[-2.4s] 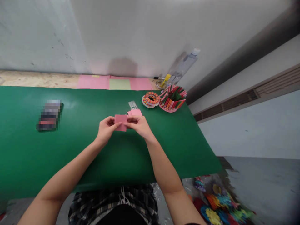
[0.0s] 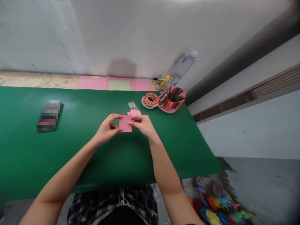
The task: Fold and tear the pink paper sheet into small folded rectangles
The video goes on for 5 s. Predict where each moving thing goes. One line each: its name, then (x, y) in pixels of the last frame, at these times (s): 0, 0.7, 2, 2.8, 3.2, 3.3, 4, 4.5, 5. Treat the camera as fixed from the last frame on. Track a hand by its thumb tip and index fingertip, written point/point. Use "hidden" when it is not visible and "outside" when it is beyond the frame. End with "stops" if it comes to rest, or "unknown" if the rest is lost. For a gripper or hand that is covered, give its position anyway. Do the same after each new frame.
clear plastic stencil ruler: (138, 116) (138, 116) (138, 116) (138, 116) (140, 117) (138, 116) (126, 123) (123, 120) (124, 122)
stack of folded pink papers: (135, 114) (135, 114) (135, 118) (112, 106) stops
folded pink paper: (125, 123) (126, 123) (148, 109) (139, 113) (149, 108) (151, 108) (134, 128) (132, 128) (130, 126)
left hand: (122, 129)/(124, 117) (123, 130)/(123, 116) (141, 127)/(142, 117) (119, 113)/(118, 101) (147, 133)/(143, 117) (145, 132)/(142, 118) (127, 141)/(129, 125) (124, 136)/(126, 122) (125, 139)/(127, 125)
right hand: (127, 123)/(127, 120) (128, 123)/(128, 119) (151, 109)/(151, 108) (143, 112)/(143, 109) (155, 107)/(155, 105) (157, 108)/(159, 105) (129, 123)/(133, 126) (130, 123)/(135, 129) (129, 121)/(129, 125)

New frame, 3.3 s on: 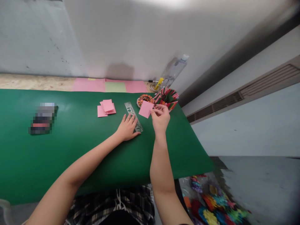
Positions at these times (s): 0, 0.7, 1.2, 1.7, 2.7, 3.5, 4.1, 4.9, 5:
clear plastic stencil ruler: (134, 117) (122, 124) stops
folded pink paper: (146, 109) (129, 129) (128, 129) (125, 127) (129, 128) (128, 129) (128, 130) (134, 138) (137, 142)
left hand: (140, 133)/(138, 119) (122, 142)/(125, 126) (119, 137)/(122, 123) (121, 140)/(123, 127) (122, 141)/(123, 127) (124, 139)/(123, 129) stops
right hand: (151, 109)/(153, 106) (125, 125)/(129, 127) (126, 124)/(130, 131) (124, 123)/(124, 126) (130, 122)/(130, 125) (132, 126)/(132, 130) (131, 128)/(131, 132) (139, 139)/(140, 145) (141, 142)/(143, 147)

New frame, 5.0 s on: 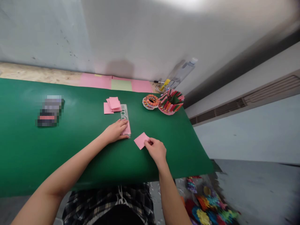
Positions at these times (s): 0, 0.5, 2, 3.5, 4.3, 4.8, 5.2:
folded pink paper: (142, 141) (137, 113) stops
folded pink paper: hidden hidden (114, 101) (137, 130) (129, 124) stops
left hand: (128, 137)/(128, 127) (127, 136)/(129, 125) (124, 122)/(120, 106) (125, 134)/(126, 118) (126, 137)/(127, 123) stops
right hand: (146, 140)/(147, 146) (141, 111)/(139, 111) (142, 109)/(142, 107) (137, 126)/(140, 127) (130, 123)/(126, 122) (131, 123)/(126, 119) (132, 123)/(127, 118)

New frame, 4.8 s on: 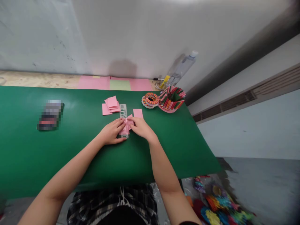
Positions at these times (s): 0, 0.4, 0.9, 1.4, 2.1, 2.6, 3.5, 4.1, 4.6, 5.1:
folded pink paper: (129, 124) (129, 124) (130, 123) (131, 123) (132, 126) (134, 128) (138, 114) stops
folded pink paper: (112, 101) (112, 101) (112, 101) (112, 101) (112, 101) (112, 101) (112, 101) (112, 101) (123, 102) (138, 112)
left hand: (125, 139)/(127, 123) (125, 138)/(127, 123) (125, 137)/(127, 123) (126, 137)/(127, 123) (126, 137)/(128, 123) (126, 137)/(128, 123) (126, 137)/(128, 124) (120, 118)/(116, 107) (124, 124)/(120, 107) (129, 138)/(131, 119)
right hand: (130, 123)/(125, 119) (131, 123)/(126, 118) (133, 118)/(129, 117) (136, 121)/(132, 120) (133, 126)/(135, 123) (136, 132)/(134, 129) (142, 115)/(143, 110) (142, 114)/(144, 108) (134, 112)/(136, 110) (140, 113)/(142, 108)

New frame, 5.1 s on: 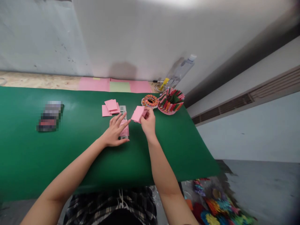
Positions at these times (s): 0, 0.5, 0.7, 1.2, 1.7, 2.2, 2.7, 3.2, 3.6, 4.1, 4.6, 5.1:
folded pink paper: (138, 114) (135, 132) (135, 132) (126, 128) (127, 127) (128, 124) (130, 125) (131, 126) (130, 128) (130, 129) (129, 125) (132, 131)
left hand: (129, 140)/(130, 120) (124, 138)/(127, 123) (124, 135)/(125, 121) (124, 135)/(126, 121) (125, 140)/(127, 125) stops
right hand: (140, 114)/(141, 109) (138, 127)/(135, 128) (137, 128)/(135, 129) (131, 125)/(128, 125) (129, 124)/(126, 122) (128, 124)/(127, 114) (132, 121)/(129, 114) (135, 122)/(132, 119) (133, 127)/(131, 122) (132, 131)/(133, 127) (130, 121)/(135, 122) (136, 133)/(135, 133)

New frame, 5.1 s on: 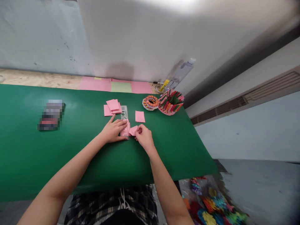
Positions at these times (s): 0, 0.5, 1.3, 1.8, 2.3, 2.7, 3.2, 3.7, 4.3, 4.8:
folded pink paper: (134, 131) (139, 126) (139, 115) stops
folded pink paper: hidden hidden (114, 104) (120, 103) (141, 113) (136, 127) (129, 127) (129, 125) stops
left hand: (128, 138)/(129, 126) (127, 138)/(129, 125) (122, 121)/(119, 110) (124, 124)/(121, 109) (128, 139)/(130, 119) (126, 138)/(127, 122) (125, 133)/(127, 120) (127, 137)/(128, 125) stops
right hand: (137, 132)/(137, 132) (144, 123)/(144, 122) (142, 116)/(139, 110) (134, 115)/(136, 110) (142, 113)/(141, 110) (137, 124)/(138, 122) (132, 126)/(131, 125) (130, 122)/(125, 120) (131, 124)/(125, 118) (133, 125)/(127, 118)

